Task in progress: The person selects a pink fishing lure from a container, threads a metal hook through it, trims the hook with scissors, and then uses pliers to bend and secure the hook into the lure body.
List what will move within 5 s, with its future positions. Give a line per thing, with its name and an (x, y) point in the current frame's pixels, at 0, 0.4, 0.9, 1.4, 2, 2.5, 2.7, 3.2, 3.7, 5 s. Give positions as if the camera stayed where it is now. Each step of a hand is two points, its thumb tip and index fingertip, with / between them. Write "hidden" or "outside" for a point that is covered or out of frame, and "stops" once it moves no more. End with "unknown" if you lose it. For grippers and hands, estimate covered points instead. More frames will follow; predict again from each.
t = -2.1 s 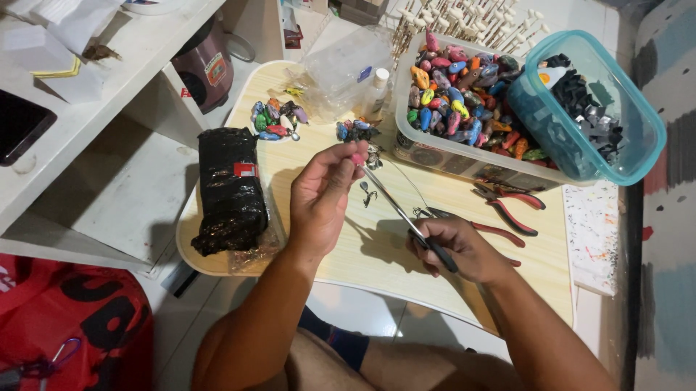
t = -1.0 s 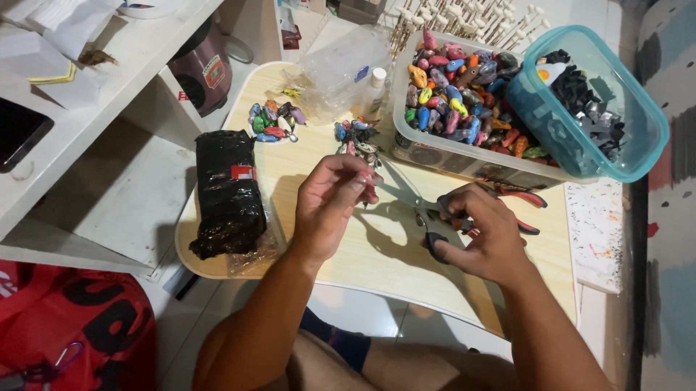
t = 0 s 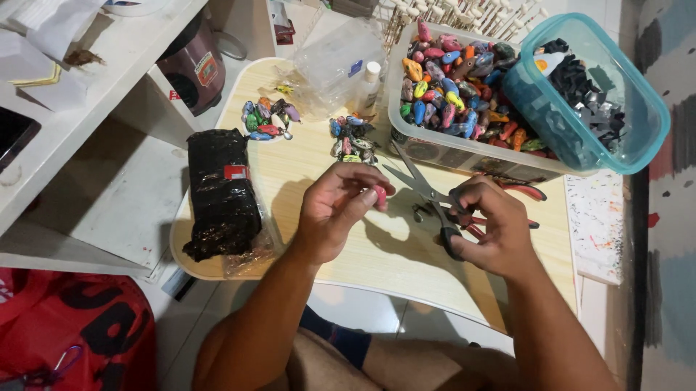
pink fishing lure: (380, 197) (377, 195) (378, 196) (376, 196) (376, 197) (377, 200) (376, 200) (379, 203) (386, 183) (391, 183)
black-handled scissors: (433, 198) (415, 207) (411, 207) (409, 206) (409, 206) (407, 209) (407, 209) (405, 210) (433, 178) (468, 145)
left hand: (373, 194)/(376, 177) (369, 197)/(369, 182) (376, 200)/(365, 187) (374, 200)/(361, 188) (375, 200)/(357, 191) (372, 199)/(349, 192) (371, 197)/(343, 192) (373, 197)/(355, 186) (392, 194)/(379, 170) (400, 190)/(397, 171)
right hand: (439, 236)/(462, 214) (426, 245)/(454, 215) (425, 240)/(454, 216) (422, 236)/(452, 215) (421, 234)/(452, 216) (418, 240)/(448, 225) (417, 240)/(449, 226) (413, 240)/(442, 234) (432, 217)/(452, 208) (462, 181)/(488, 184)

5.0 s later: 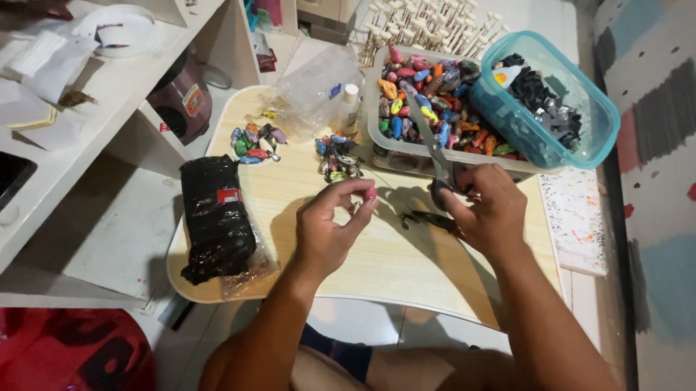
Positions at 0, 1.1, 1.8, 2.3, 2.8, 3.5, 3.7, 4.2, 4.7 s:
pink fishing lure: (370, 195) (356, 187) (355, 185) (354, 184) (326, 167) (325, 168) (328, 172) (333, 176) (338, 183)
black-handled scissors: (437, 155) (403, 112) (429, 95) (425, 105) stops
thin metal wire: (377, 177) (377, 177) (377, 177) (377, 177) hidden hidden hidden hidden (338, 196)
left hand: (379, 201)/(374, 183) (362, 191)/(357, 174) (362, 190)/(358, 175) (360, 188)/(356, 172) (321, 176)/(317, 162) (323, 177)/(317, 160) (322, 177)/(318, 160) (320, 178)/(325, 159) (324, 183)/(331, 162)
right hand: (437, 188)/(461, 189) (417, 139)/(424, 126) (448, 122)/(455, 108) (403, 196)/(405, 184) (394, 195)/(395, 179) (374, 188)/(382, 184) (370, 186)/(381, 181) (380, 183)/(384, 175) (367, 203)/(362, 193)

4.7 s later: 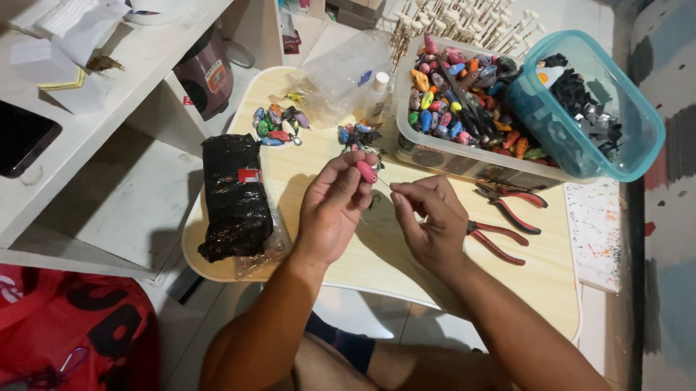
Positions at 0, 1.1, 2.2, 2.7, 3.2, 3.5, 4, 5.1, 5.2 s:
pink fishing lure: (367, 172) (372, 178) (378, 183) (380, 183) (384, 186) (384, 191) (383, 197) (372, 195) (372, 195)
thin metal wire: (385, 185) (384, 192) (385, 197) (388, 197) (390, 199) (390, 202) hidden hidden hidden
left hand: (353, 171)/(361, 150) (356, 174)/(371, 158) (364, 176)/(380, 165) (367, 176)/(380, 165) (370, 180)/(385, 170) (374, 186)/(386, 177) (372, 192)/(385, 188) (387, 201)/(368, 187) (386, 201)/(367, 187)
right hand: (395, 195)/(392, 184) (392, 201)/(391, 189) (391, 200)/(390, 190) (394, 200)/(393, 192) (397, 200)/(393, 192) (390, 204)/(388, 197) (383, 207)/(383, 202) (379, 213)/(381, 205) (379, 212)/(381, 206)

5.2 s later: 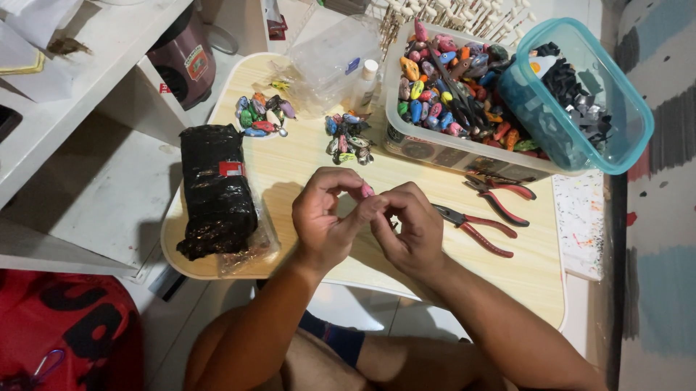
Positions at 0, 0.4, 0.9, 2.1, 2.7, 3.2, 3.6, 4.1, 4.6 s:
pink fishing lure: (367, 191) (375, 187) (345, 167) (358, 171) (375, 183) (377, 183) (378, 186) (380, 185) (375, 192)
thin metal wire: hidden hidden (368, 184) (371, 188) (380, 195) (382, 196) (382, 197) (384, 197) hidden
left hand: (382, 198)/(361, 183) (386, 195)/(376, 181) (334, 168)/(337, 147) (343, 172)/(359, 152) (363, 180)/(378, 165) (365, 178)/(382, 165) (368, 182)/(382, 170) (368, 183)/(382, 171) (363, 189)/(376, 180)
right hand: (374, 209)/(375, 202) (377, 202)/(379, 193) (383, 197)/(377, 182) (383, 196)/(381, 187) (385, 200)/(384, 189) (387, 199)/(385, 190) (385, 199)/(383, 190) (390, 197)/(387, 191) (380, 201)/(380, 195)

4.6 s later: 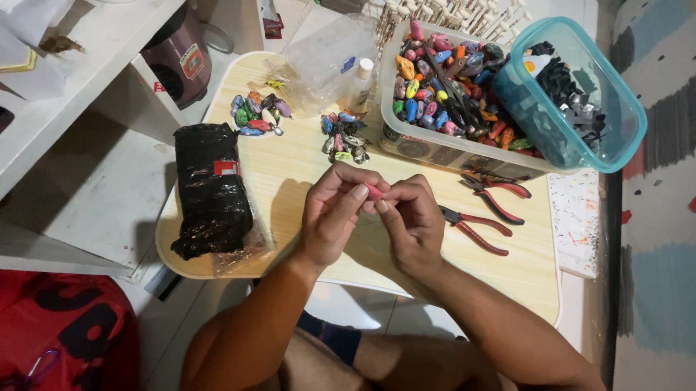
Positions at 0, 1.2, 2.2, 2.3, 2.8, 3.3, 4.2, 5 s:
pink fishing lure: (373, 192) (362, 184) (356, 180) (343, 172) (384, 185) (376, 193) (377, 191) (381, 200)
left hand: (361, 189)/(374, 180) (379, 191)/(359, 174) (375, 184)/(350, 172) (365, 175)/(336, 164) (392, 187)/(385, 176) (383, 188)/(383, 185) (385, 192)/(385, 184) (384, 198)/(385, 198)
right hand: (378, 201)/(377, 195) (367, 210)/(371, 198) (367, 205)/(370, 198) (367, 203)/(367, 196) (393, 190)/(388, 177) (441, 161)/(438, 158) (395, 188)/(392, 187) (396, 201)/(396, 202)

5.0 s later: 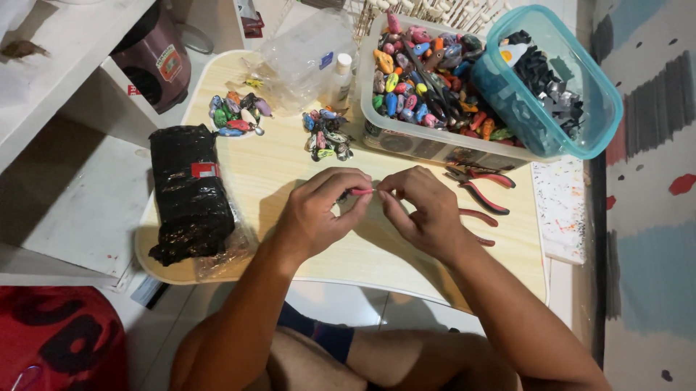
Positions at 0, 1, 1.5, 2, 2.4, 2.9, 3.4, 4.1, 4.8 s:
pink fishing lure: (362, 191) (363, 192) (375, 180) (381, 179) (385, 183) (374, 183) (385, 188) stops
metal fishing hook: hidden hidden (356, 179) (358, 182) (372, 181) (364, 185) (371, 192) (369, 194) (397, 180)
left hand: (366, 189)/(366, 189) (362, 192)/(362, 195) (365, 188)/(362, 165) (359, 181)/(360, 174) (360, 182)/(367, 189) (359, 185)/(360, 187) (370, 190)/(372, 192) (366, 191)/(370, 182) (371, 193)/(374, 189)
right hand: (379, 192)/(379, 193) (388, 194)/(390, 196) (386, 185)/(382, 174) (385, 186)/(385, 167) (384, 188)/(381, 175) (383, 189)/(376, 185) (387, 194)/(382, 179) (384, 194)/(381, 180) (409, 180)/(408, 175)

